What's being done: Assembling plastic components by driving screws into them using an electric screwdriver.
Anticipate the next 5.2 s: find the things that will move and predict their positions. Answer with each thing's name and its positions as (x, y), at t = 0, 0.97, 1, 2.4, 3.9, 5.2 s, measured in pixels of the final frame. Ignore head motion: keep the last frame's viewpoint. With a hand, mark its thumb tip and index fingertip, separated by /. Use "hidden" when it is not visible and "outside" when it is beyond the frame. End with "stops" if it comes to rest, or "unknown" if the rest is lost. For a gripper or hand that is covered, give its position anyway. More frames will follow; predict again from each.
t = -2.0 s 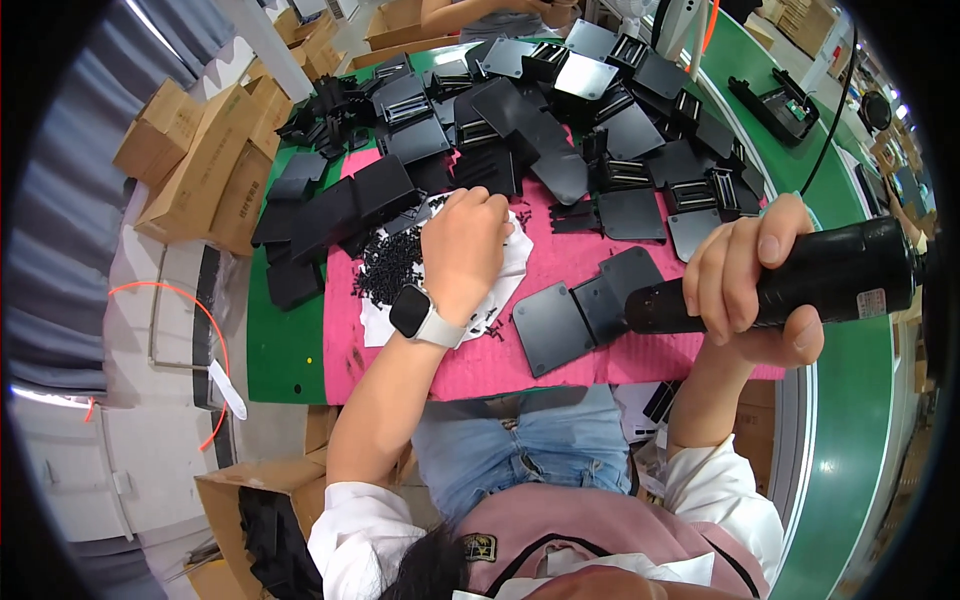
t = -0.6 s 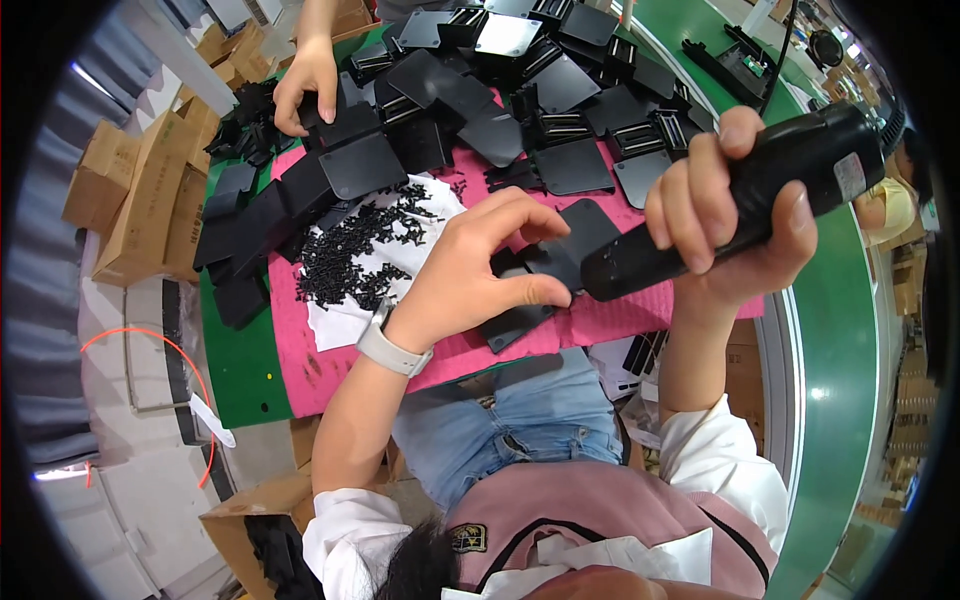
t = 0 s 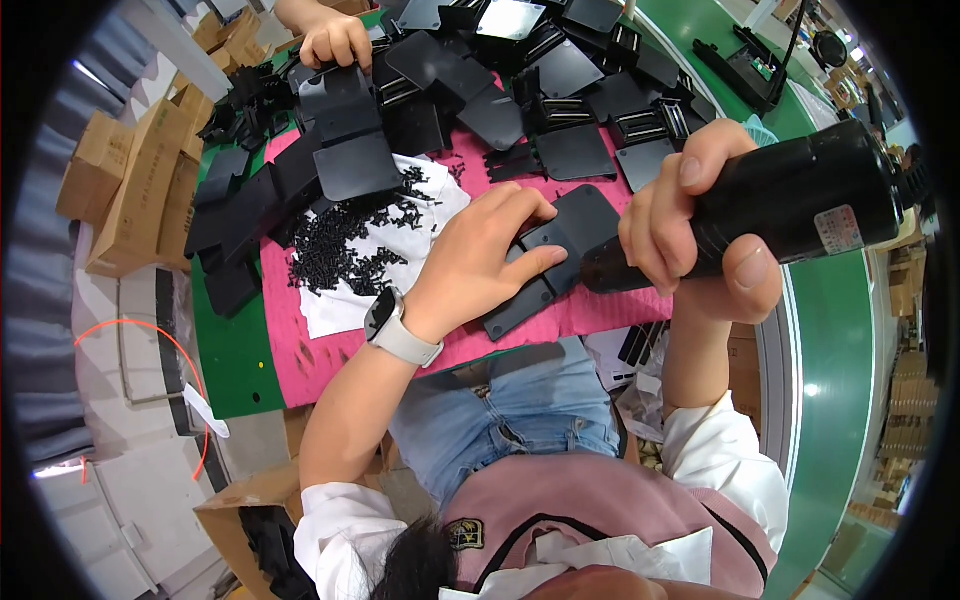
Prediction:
black electric screwdriver: (750, 207) (761, 164) (736, 160) (647, 182) (667, 167) (706, 159)
black plastic folding stand: (552, 258) (555, 257) (552, 258) (224, 517) hidden hidden
left hand: (555, 253)/(547, 216) (543, 270)/(520, 216) (540, 274)/(511, 215) (201, 522)/(205, 512) (342, 220)/(331, 226) (492, 282)/(493, 260)
right hand: (748, 260)/(686, 158) (707, 171)/(678, 115) (725, 134)/(695, 90) (447, 300)/(432, 264) (668, 145)/(696, 134) (806, 146)/(721, 52)

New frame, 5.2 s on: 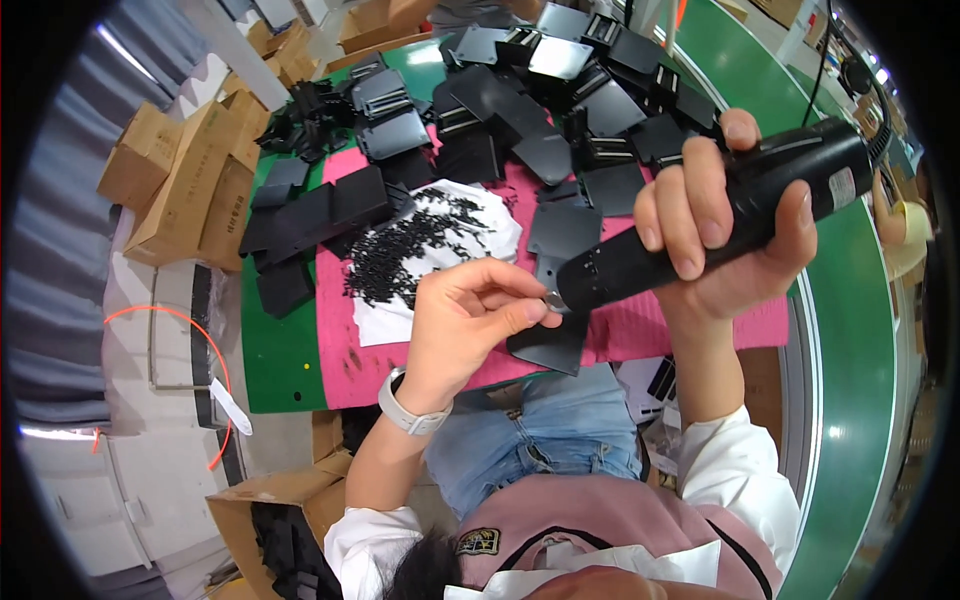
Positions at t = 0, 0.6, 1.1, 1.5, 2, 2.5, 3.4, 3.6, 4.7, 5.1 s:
black electric screwdriver: (720, 210) (739, 194) (695, 176) (803, 218) (844, 259) (778, 198) (670, 173) (595, 159) (536, 156) (564, 165)
left hand: (540, 307)/(542, 287) (543, 278)/(523, 256) (543, 278)/(524, 254) (539, 245)/(518, 246) (514, 202)/(505, 201) (550, 225)/(543, 240) (536, 240)/(522, 241) (542, 263)/(529, 269) stops
right hand: (814, 189)/(743, 110) (721, 203)/(667, 153) (660, 224)/(635, 186) (751, 255)/(696, 182) (763, 305)/(703, 213) (871, 219)/(814, 128) (640, 195)/(609, 148) (584, 191)/(573, 151) (557, 204)/(545, 169) (529, 230)/(543, 183)

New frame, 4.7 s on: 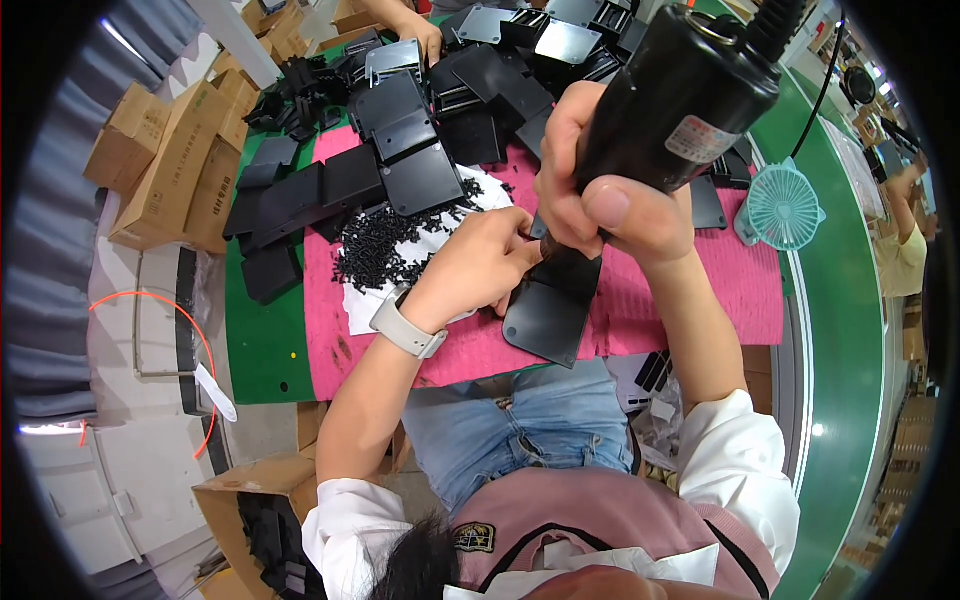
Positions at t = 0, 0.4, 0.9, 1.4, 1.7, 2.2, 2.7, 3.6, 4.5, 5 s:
black electric screwdriver: (660, 127) (660, 148) (789, 308) (735, 295) (747, 317) (787, 353) (765, 400) (740, 386) (779, 229) (760, 222)
black plastic folding stand: (558, 276) (556, 271) (359, 302) hidden hidden hidden hidden hidden hidden hidden
black plastic folding stand: (405, 139) (405, 139) (405, 139) (405, 139) (405, 139) (409, 107) (583, 246) (616, 285) stops
left hand: (538, 252)/(529, 256) (543, 248)/(528, 254) (323, 307)/(305, 271) (249, 587)/(246, 579) (188, 389)/(186, 376) (443, 151)/(394, 127) (561, 277)/(557, 218) (491, 274)/(486, 261) (566, 268)/(563, 254) (563, 276)/(555, 263)
right hand: (586, 188)/(565, 151) (553, 215)/(561, 165) (869, 370)/(859, 276) (815, 350)/(782, 249) (793, 374)/(759, 277) (790, 414)/(788, 333) (777, 482)/(765, 428) (755, 471)/(733, 416) (872, 268)/(828, 166) (840, 213)/(784, 143)

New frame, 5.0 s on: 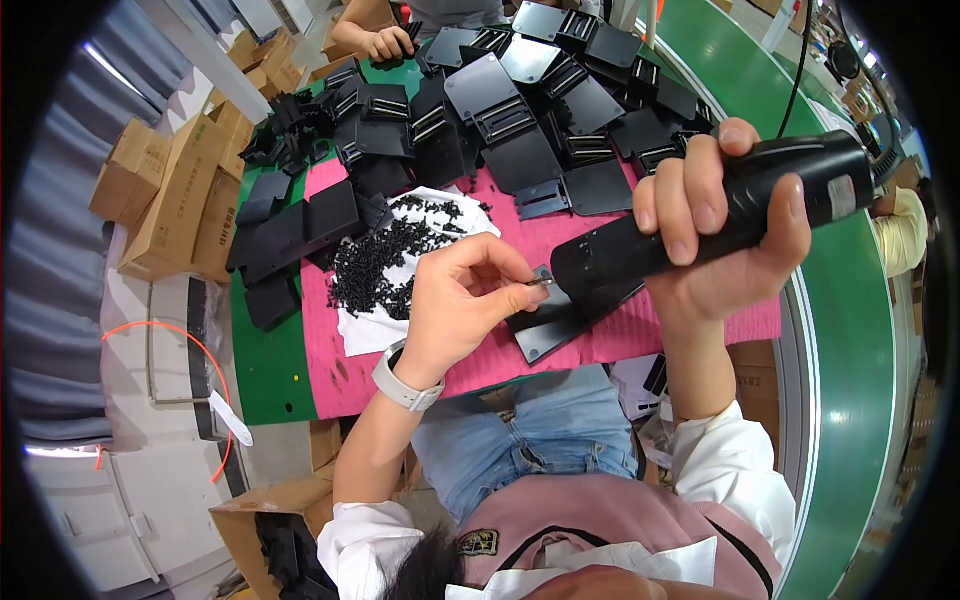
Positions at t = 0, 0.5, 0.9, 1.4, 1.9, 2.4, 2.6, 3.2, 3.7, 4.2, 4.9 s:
black electric screwdriver: (717, 217) (722, 237) (711, 223) (730, 165) (746, 191) (757, 174) (736, 158) (688, 130) (694, 138) (754, 177) (731, 204)
small black screw: (535, 282) (533, 297) (543, 319) (558, 291) (571, 265) hidden hidden hidden hidden hidden hidden
left hand: (538, 291)/(529, 279) (531, 302)/(533, 292) (535, 319)/(537, 312) (534, 249)/(529, 236) (565, 268)/(570, 262) (532, 257)/(524, 216) (549, 260)/(544, 236) (561, 269)/(549, 252) (564, 265)/(540, 260) (551, 247)/(549, 230) (561, 281)/(564, 264)
right hand: (808, 194)/(734, 130) (792, 255)/(719, 165) (798, 208)/(709, 152) (745, 135)/(664, 103) (824, 199)/(740, 120) (786, 173)/(698, 116) (713, 154)/(647, 117) (591, 193)/(584, 158) (631, 189)/(604, 169) (796, 198)/(727, 136) (816, 195)/(746, 138)

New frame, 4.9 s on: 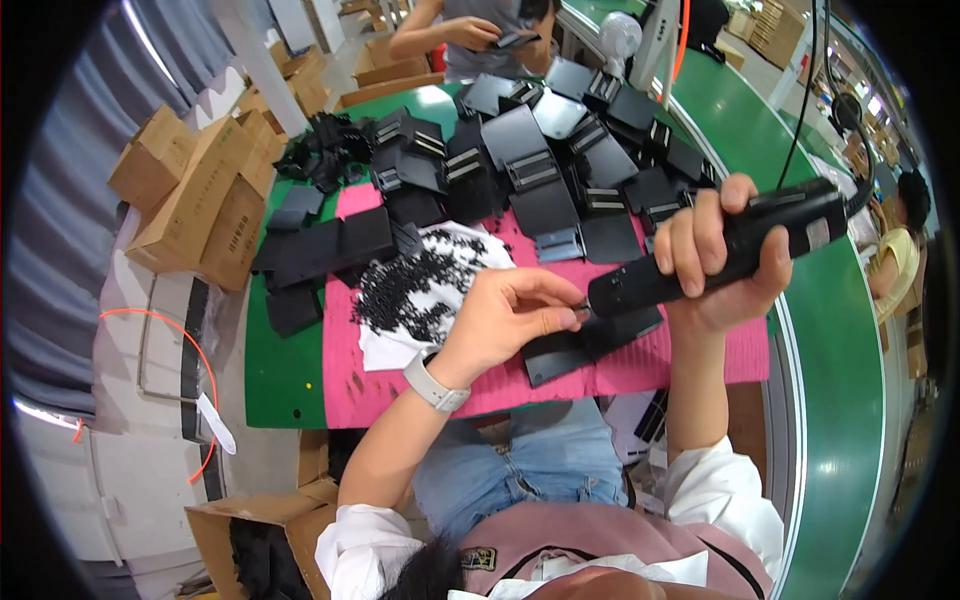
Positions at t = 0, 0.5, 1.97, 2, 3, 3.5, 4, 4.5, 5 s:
black electric screwdriver: (720, 247) (746, 276) (668, 237) (666, 238) (684, 252) stops
black plastic folding stand: (593, 333) (590, 323) (526, 337) (522, 339) (420, 434) (240, 582) hidden hidden hidden
black plastic folding stand: hidden hidden hidden hidden (387, 219) (387, 219) (414, 201) (455, 199) (574, 316)
left hand: (572, 315)/(575, 300) (587, 332)/(575, 293) (499, 335)/(488, 304) (492, 338)/(476, 305) (393, 408)/(359, 370) (211, 589)/(220, 587) (211, 436)/(207, 429) (405, 283)/(402, 273) (499, 336)/(492, 329)
right hand: (792, 238)/(736, 195) (782, 301)/(718, 243) (656, 237)/(676, 193) (654, 241)/(678, 193) (525, 418)/(471, 421) (476, 420)/(461, 414) (418, 205)/(439, 167) (463, 173)/(494, 147) (590, 298)/(611, 272)

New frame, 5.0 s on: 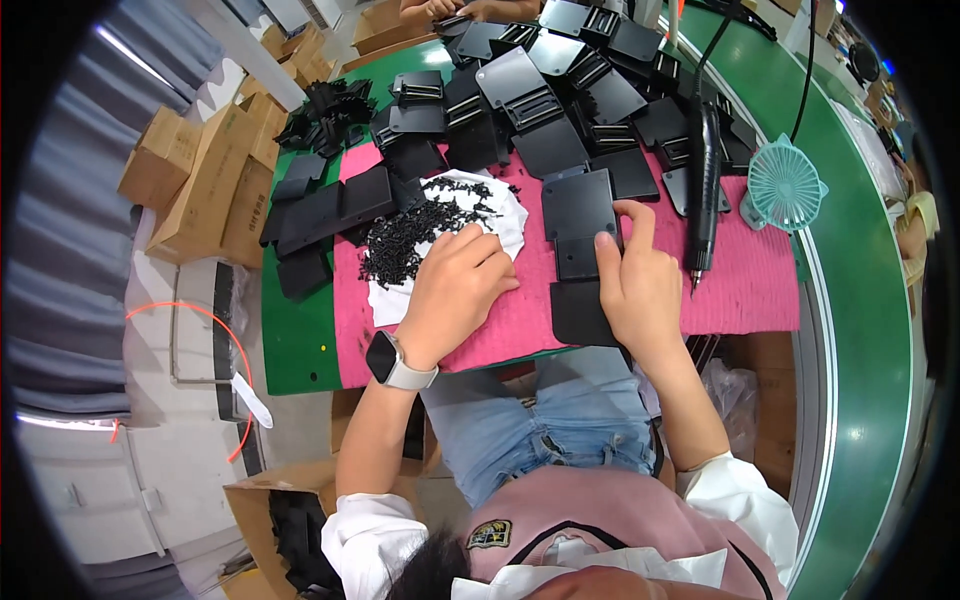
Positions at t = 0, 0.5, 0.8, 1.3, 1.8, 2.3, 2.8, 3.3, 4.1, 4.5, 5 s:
black electric screwdriver: (703, 187) (703, 185) (696, 183) (744, 166) (739, 211) (770, 189) (754, 180) (741, 170) (723, 186) (707, 177) (712, 165)
small black screw: hidden hidden hidden hidden hidden hidden hidden hidden (557, 269) (571, 292) hidden
left hand: (512, 284)/(503, 277) (471, 224)/(471, 239) (522, 233)/(528, 239) (546, 257)/(560, 258) (554, 271)/(564, 259) (564, 268)/(547, 230) (577, 269)/(562, 241) (577, 269)/(562, 240) (547, 268)/(554, 254) (566, 294)/(567, 279) (575, 262)/(564, 245)
right hand: (604, 239)/(626, 210) (701, 192)/(724, 186) (687, 181)/(714, 168) (829, 175)/(710, 51) (843, 250)/(769, 128) (761, 213)/(720, 131) (716, 217)/(685, 159) (701, 217)/(668, 162) (812, 195)/(734, 106) (772, 177)/(679, 112) (706, 188)/(652, 112)

